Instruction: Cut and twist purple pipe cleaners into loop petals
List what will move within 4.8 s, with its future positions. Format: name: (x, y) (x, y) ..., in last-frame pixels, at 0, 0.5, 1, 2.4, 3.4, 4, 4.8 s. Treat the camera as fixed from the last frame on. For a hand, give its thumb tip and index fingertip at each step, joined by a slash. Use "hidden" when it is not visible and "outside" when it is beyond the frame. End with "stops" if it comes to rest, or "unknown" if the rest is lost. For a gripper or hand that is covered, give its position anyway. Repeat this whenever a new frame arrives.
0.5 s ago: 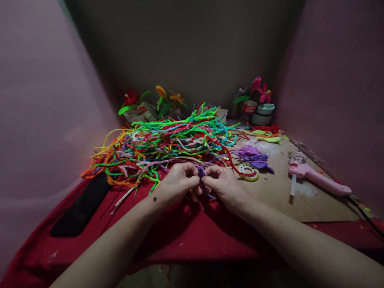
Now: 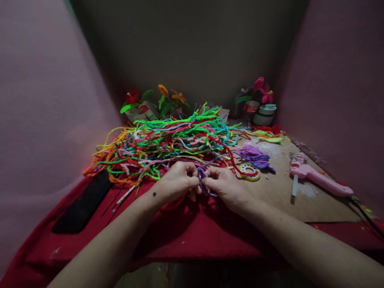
left hand: (198, 185)/(198, 182) (203, 181)/(202, 183) (203, 177)/(202, 177) (202, 179)/(205, 180) (208, 178)/(208, 177) (207, 172)/(205, 173) (205, 168)/(203, 177)
right hand: (203, 184)/(206, 184) (202, 178)/(204, 181) (202, 178)/(203, 176) (204, 178)/(207, 175) (205, 185)/(207, 187) (203, 181)/(203, 188) (200, 185)/(207, 193)

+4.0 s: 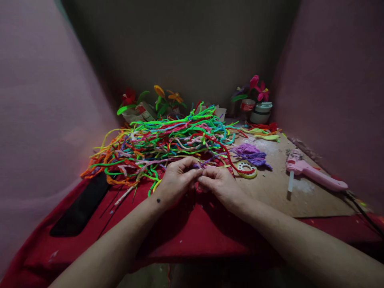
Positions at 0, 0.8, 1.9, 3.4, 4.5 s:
purple pipe cleaner loop petal: (198, 168) (197, 179) (205, 166) (208, 163) (202, 171)
left hand: (203, 171)/(201, 172) (201, 167)/(200, 176) (210, 179)/(209, 183) (206, 172)/(202, 180) (199, 172)/(207, 188)
right hand: (200, 180)/(199, 187) (197, 184)/(203, 192) (202, 169)/(203, 171) stops

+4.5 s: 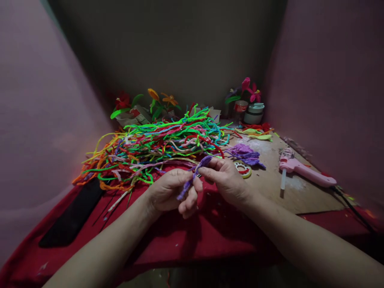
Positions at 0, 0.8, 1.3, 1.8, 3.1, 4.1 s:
purple pipe cleaner loop petal: (196, 173) (207, 163) (193, 148) (243, 148) hidden hidden
long purple pipe cleaner: hidden hidden hidden hidden (189, 170) (200, 182)
left hand: (193, 173)/(200, 190) (200, 173)/(204, 180) (191, 161)/(190, 164) (244, 152)/(240, 156) (183, 173)/(184, 173) (184, 209)/(177, 216)
right hand: (198, 170)/(199, 173) (206, 157)/(202, 165) (217, 150)/(206, 153) (188, 196)/(185, 200) (186, 216)/(194, 217) (203, 165)/(198, 167)

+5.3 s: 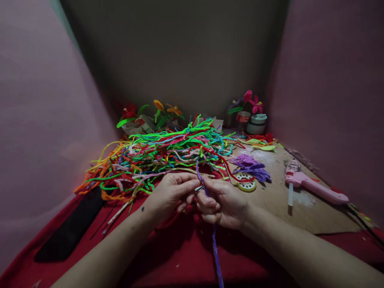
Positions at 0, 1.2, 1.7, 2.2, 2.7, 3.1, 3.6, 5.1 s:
long purple pipe cleaner: (213, 228) (220, 230) (220, 226) (228, 220) (226, 226) (224, 226) (224, 227) (218, 229)
red and yellow handled scissors: (196, 190) (196, 190) (179, 198) (176, 183) (183, 185) (184, 185) (186, 188) (193, 194)
left hand: (200, 181)/(205, 185) (186, 186)/(182, 191) (173, 200)/(172, 200) (174, 192)/(184, 180) (169, 192)/(182, 180) (169, 193)/(180, 181) (173, 197)/(183, 189) (195, 208)/(199, 207)
right hand: (203, 177)/(201, 189) (200, 181)/(204, 187) (203, 180)/(199, 182) (210, 172)/(205, 174) (206, 178)/(206, 181) (206, 180)/(200, 180) (206, 181)/(204, 188) (208, 182)/(212, 190)

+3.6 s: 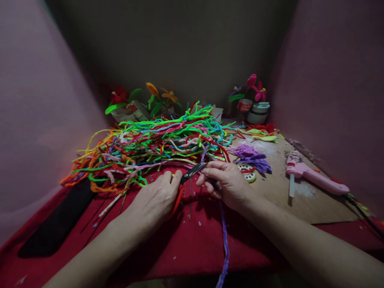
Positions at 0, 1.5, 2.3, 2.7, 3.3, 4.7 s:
long purple pipe cleaner: (223, 220) (217, 222) (213, 215) (213, 217) stops
red and yellow handled scissors: (182, 180) (191, 186) (189, 183) stops
left hand: (168, 189)/(179, 180) (192, 201)/(197, 199) (181, 195)/(190, 178) (179, 196)/(188, 178) (179, 198)/(187, 181) (178, 198)/(186, 178)
right hand: (205, 172)/(203, 179) (207, 174)/(211, 182) (208, 168)/(211, 169) (206, 174)/(210, 173) (205, 174)/(210, 173) (205, 174)/(205, 171)

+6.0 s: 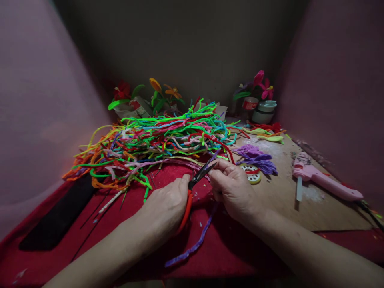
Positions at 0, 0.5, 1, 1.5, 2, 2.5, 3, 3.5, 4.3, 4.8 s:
long purple pipe cleaner: (209, 220) (209, 220) (208, 220) (207, 220) (213, 231) (203, 239) (204, 239) (208, 236) (211, 237) (211, 239)
red and yellow handled scissors: (191, 185) (190, 183) (190, 184) (181, 179) (181, 183) stops
left hand: (182, 198)/(191, 182) (179, 195)/(187, 176) (178, 196)/(186, 179) (171, 188)/(177, 177) (196, 168)/(200, 170) (177, 158)/(172, 166) (167, 157)/(170, 162) (190, 185)/(193, 188) (190, 188)/(190, 196) (194, 186)/(188, 195)
right hand: (209, 173)/(208, 174) (209, 171)/(211, 172) (208, 170)/(213, 174) (212, 162)/(214, 165) (199, 176)/(196, 185) (192, 188)/(195, 195) (196, 182)/(202, 188) (196, 181)/(203, 186) (196, 184)/(202, 187) (196, 187)/(202, 188)

